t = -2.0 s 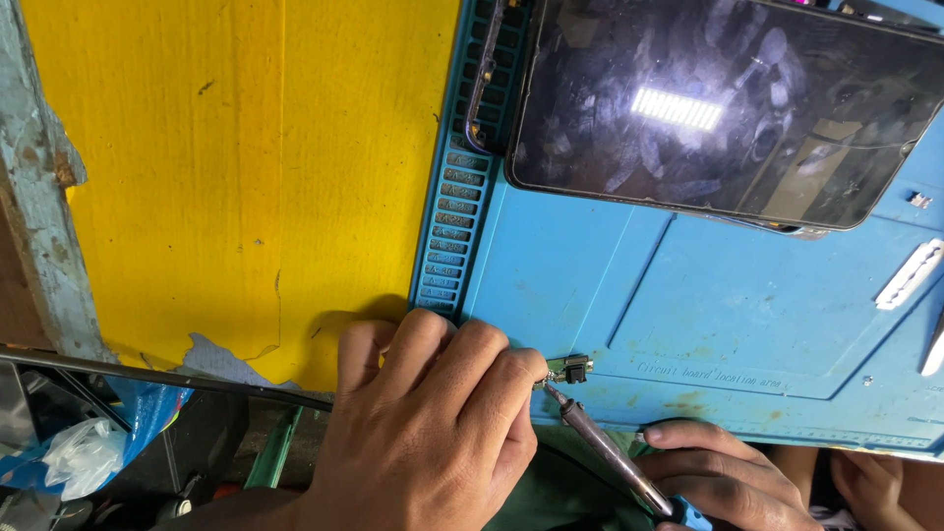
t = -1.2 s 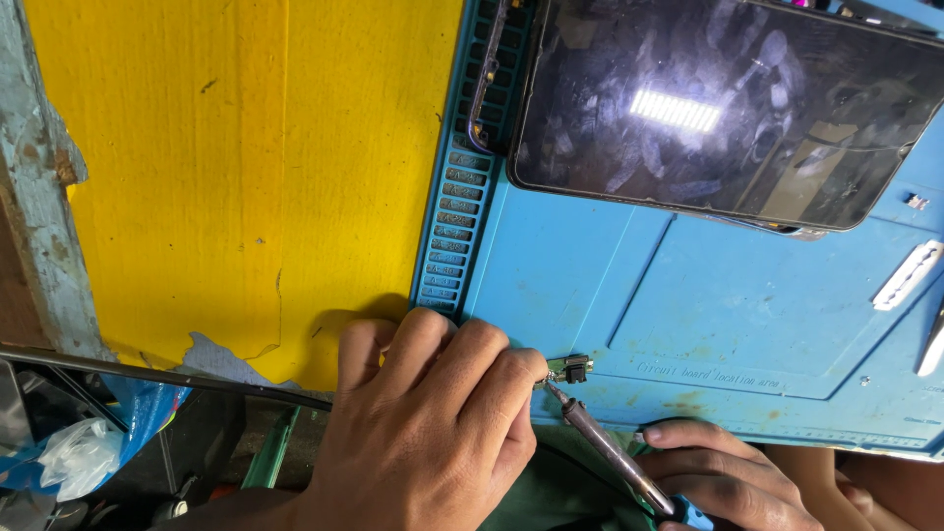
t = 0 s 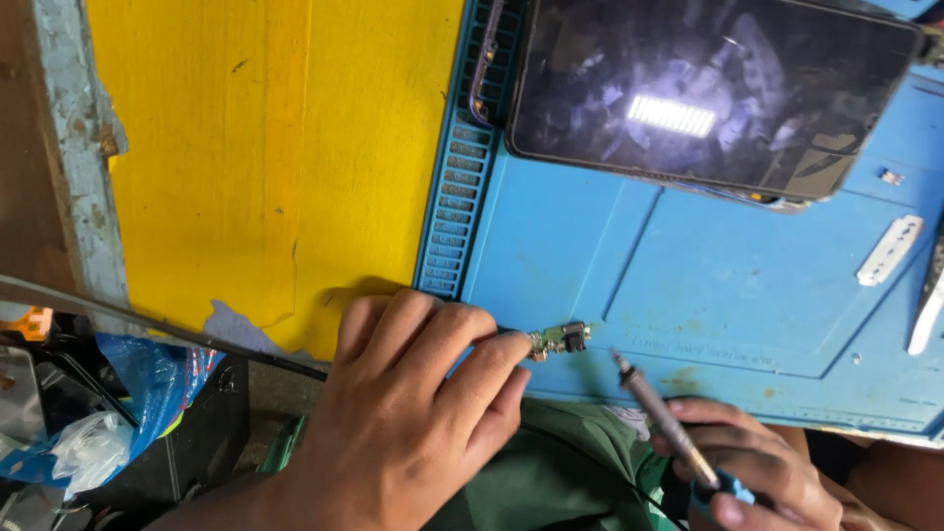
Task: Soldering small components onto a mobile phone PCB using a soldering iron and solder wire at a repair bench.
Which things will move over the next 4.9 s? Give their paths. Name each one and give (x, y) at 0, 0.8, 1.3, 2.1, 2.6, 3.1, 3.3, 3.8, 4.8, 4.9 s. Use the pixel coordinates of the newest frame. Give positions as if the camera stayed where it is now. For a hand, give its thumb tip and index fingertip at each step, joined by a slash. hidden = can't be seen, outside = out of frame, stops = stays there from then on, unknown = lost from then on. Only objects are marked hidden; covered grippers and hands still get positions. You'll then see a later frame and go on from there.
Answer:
blue-handled soldering iron: (712, 482) (811, 513) (746, 523) (732, 525) (773, 524) (774, 519) (770, 516) (770, 509) outside outside
small green circuit board: (549, 342) (569, 364) hidden hidden (584, 357) (578, 360) (569, 375) (563, 370) (567, 379) (567, 379)
left hand: (519, 358)/(519, 349) (608, 452)/(580, 438) (546, 415)/(597, 363) (569, 382)/(577, 362) (591, 424)/(593, 399) (592, 435)/(593, 402) (585, 459)/(587, 424) (577, 433)/(567, 414) (871, 300)/(760, 366) outside/(893, 259)
right hand: (716, 517)/(695, 472) outside/(812, 519) outside/(746, 528) outside/(728, 528) outside/(770, 527) outside/(772, 521) outside/(768, 516) outside/(771, 515) outside outside/(943, 526)

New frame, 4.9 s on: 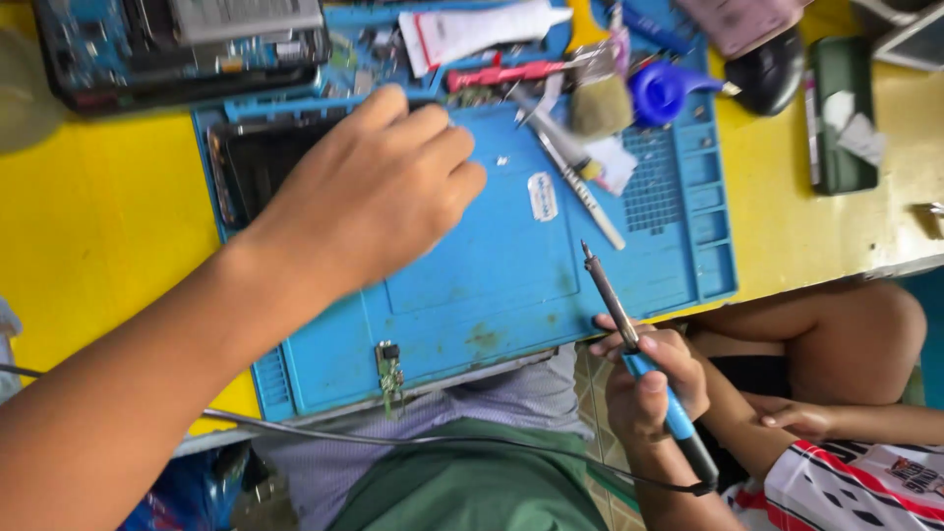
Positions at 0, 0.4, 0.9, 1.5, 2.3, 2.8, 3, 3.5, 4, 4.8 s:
blue-handled soldering iron: (634, 355) (647, 352) (636, 358) (512, 408) (491, 414) (489, 416) (491, 416) (484, 415) (486, 417) (479, 418)
red precision screwdriver: (509, 74) (509, 74) (571, 17) (277, 427) (366, 419) (385, 422) (382, 422) (377, 433) stops
left hand: (431, 163)/(424, 206) (496, 68)/(496, 79) (541, 46)/(530, 22) (263, 414)/(248, 385) (360, 389)/(327, 364) (361, 379)/(341, 373) (357, 375)/(340, 376) (340, 366)/(335, 376) stops
right hand: (652, 378)/(645, 345) (664, 372)/(649, 340) (655, 377)/(646, 343) (537, 430)/(516, 413) (500, 430)/(489, 429) (496, 437)/(487, 431) (497, 440)/(488, 434) (488, 436)/(481, 432) (488, 441)/(484, 437) (482, 444)/(477, 438)

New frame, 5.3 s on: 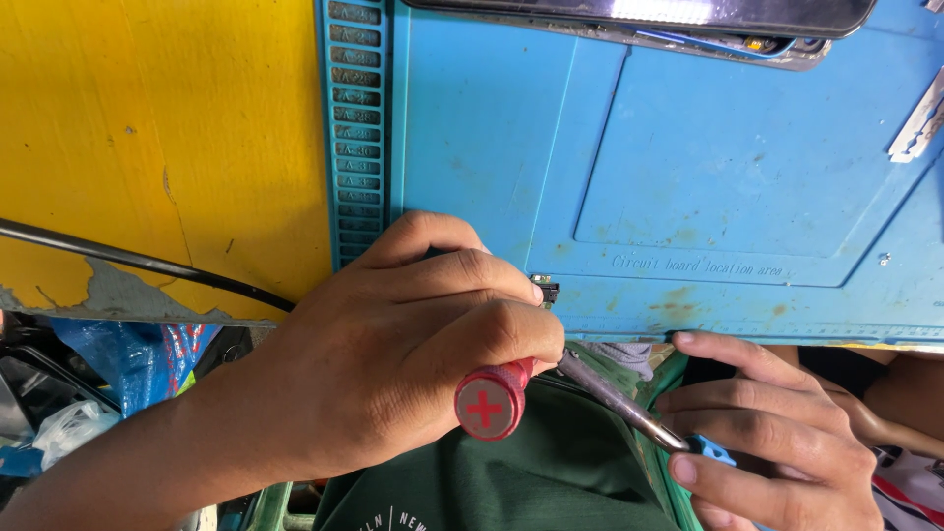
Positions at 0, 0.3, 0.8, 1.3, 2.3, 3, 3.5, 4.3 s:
right hand: (700, 504)/(671, 472) (708, 506)/(682, 474) (708, 503)/(685, 473) (706, 503)/(684, 475) (702, 487)/(679, 467) (712, 489)/(691, 468) (708, 492)/(687, 471) (711, 490)/(696, 470)

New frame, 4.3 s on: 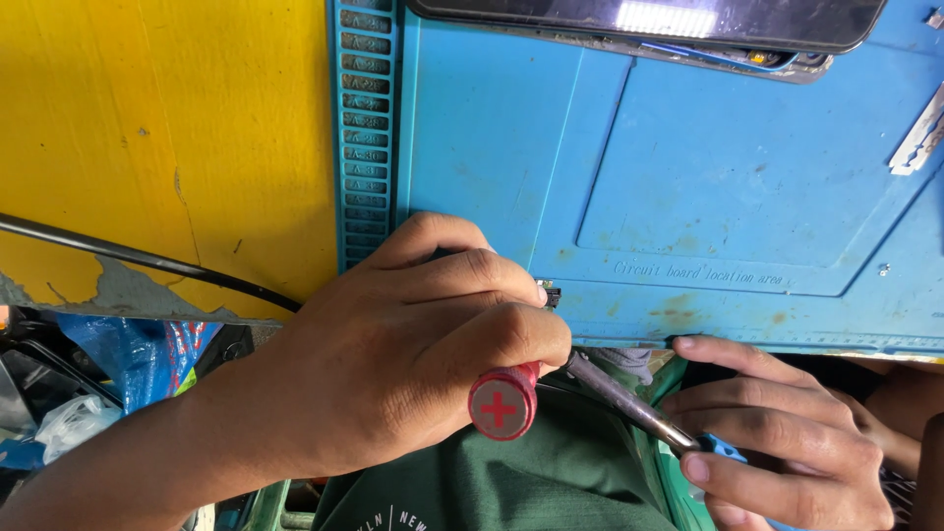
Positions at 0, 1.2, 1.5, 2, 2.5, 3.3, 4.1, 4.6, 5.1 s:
blue-handled soldering iron: (702, 450) (696, 449) (700, 449) (704, 449) (830, 441) (898, 426) outside outside outside
small green circuit board: (552, 296) (551, 295) (552, 295) (551, 295) (551, 293) (540, 341) (534, 322) stops
red precision screwdriver: (513, 385) (513, 384) (513, 384) (513, 384) (512, 374) (515, 299) (487, 302) (923, 212) outside
left hand: (523, 320)/(531, 357) (526, 326)/(533, 357) (520, 323)/(532, 353) (520, 318)/(532, 355) (523, 316)/(535, 361) (568, 374)/(553, 365) (588, 394)/(577, 370) outside unknown
right hand: (710, 494)/(695, 475) (703, 490)/(684, 472) (710, 494)/(689, 474) (715, 491)/(693, 470) (884, 511)/(853, 446) outside/(943, 421) outside outside outside

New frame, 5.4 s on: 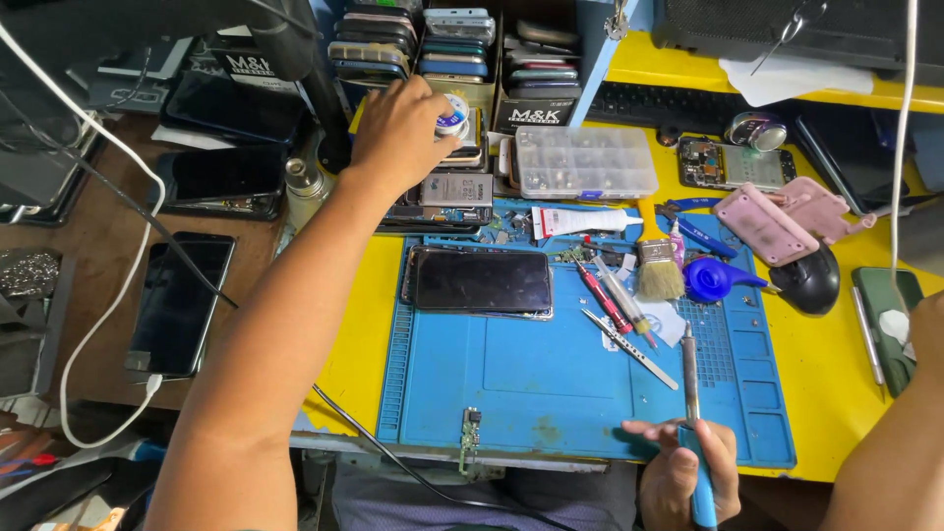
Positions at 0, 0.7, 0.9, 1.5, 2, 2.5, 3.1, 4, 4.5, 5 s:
blue-handled soldering iron: (693, 428) (606, 359) (570, 363) (553, 423) (553, 432) (591, 431) (563, 455) (544, 470) stops
spool of solder wire: (450, 117) (465, 368) (453, 395) (369, 356) (353, 338) stops
left hand: (452, 137)/(447, 112) (459, 389)/(459, 382) (449, 416)/(449, 409) (378, 378)/(363, 326) (471, 445)/(474, 412) (451, 423)/(447, 418) (452, 416)/(440, 424) (453, 415)/(443, 429) stops
right hand: (687, 455)/(697, 425) (522, 402)/(555, 376) (487, 402)/(516, 392) (503, 452)/(502, 448) (509, 468)/(505, 457) (586, 460)/(577, 455) (573, 468)/(571, 454) (555, 481)/(544, 470) (556, 486)/(549, 477) (555, 485)/(551, 478)

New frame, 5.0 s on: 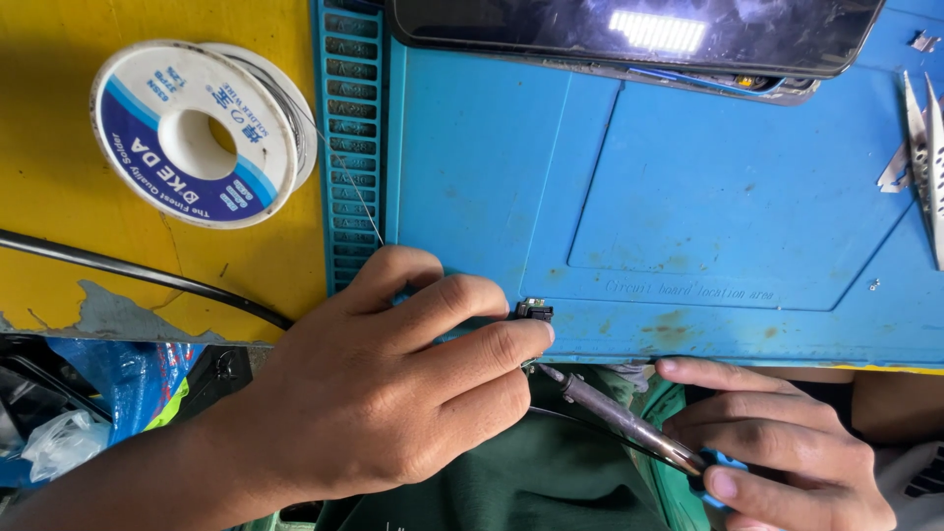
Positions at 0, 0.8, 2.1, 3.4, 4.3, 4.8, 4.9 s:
blue-handled soldering iron: (706, 471) (709, 476) (694, 467) (755, 473) outside outside outside
perforated metal tweezers: (931, 165) (931, 165) (931, 165) (931, 165) (931, 165) outside outside
left hand: (525, 363)/(505, 373) (528, 363)/(497, 377) (520, 352)/(489, 378) (526, 376)/(485, 394) outside outside outside
right hand: (731, 512)/(712, 474) (725, 512)/(715, 483) (720, 517)/(705, 478) (796, 517)/(763, 471) outside outside outside

